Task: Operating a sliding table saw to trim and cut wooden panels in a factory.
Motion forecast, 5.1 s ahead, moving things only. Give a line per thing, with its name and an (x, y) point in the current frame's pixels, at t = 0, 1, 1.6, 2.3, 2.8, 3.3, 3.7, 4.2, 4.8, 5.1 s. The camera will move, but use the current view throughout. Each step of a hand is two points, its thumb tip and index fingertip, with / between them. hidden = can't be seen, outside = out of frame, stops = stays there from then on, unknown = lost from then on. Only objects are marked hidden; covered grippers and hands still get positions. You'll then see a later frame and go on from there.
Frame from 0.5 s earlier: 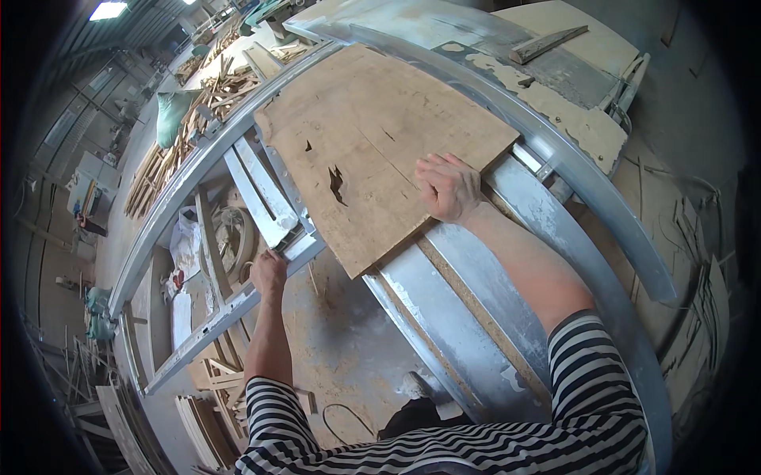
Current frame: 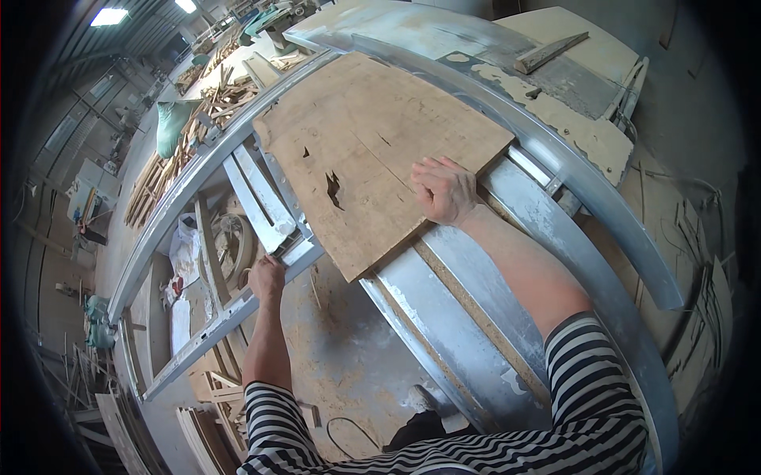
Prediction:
metal sliding saw carriage with crosscut frame: (419, 287) (414, 286) (410, 283) (409, 280) (409, 277) stops

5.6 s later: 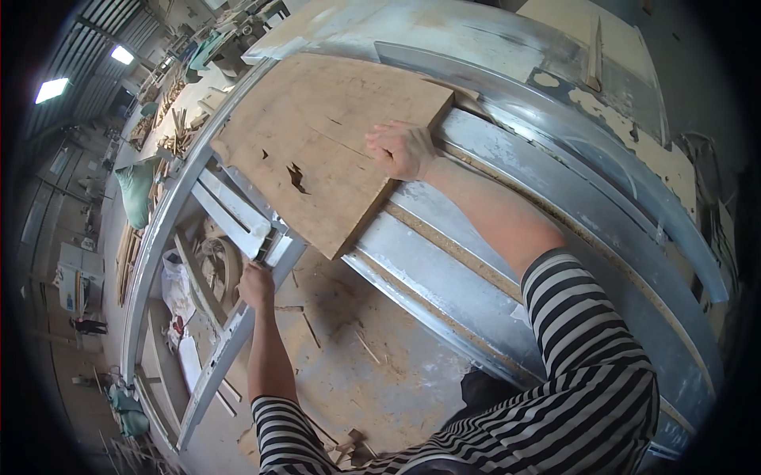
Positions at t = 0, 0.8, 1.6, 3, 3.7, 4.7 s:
wide wooden slab with dark knot holes: (326, 140) (329, 139) (320, 137) (324, 146) (314, 160) (304, 169)
metal sliding saw carriage with crosscut frame: (392, 247) (408, 248) (474, 256) stops
narrow wooden offcut strip: hidden hidden (409, 74) (397, 83) (209, 70) hidden
left hand: (254, 261)/(256, 270) (260, 262)/(262, 270) (300, 239)/(312, 184) (379, 82)/(382, 74) (202, 79)/(202, 69) (304, 262)/(312, 263)
right hand: (377, 145)/(373, 144) (391, 146)/(386, 145) (410, 154)/(412, 139) (401, 195)/(401, 174) (420, 192)/(422, 177) (421, 131)/(442, 113)

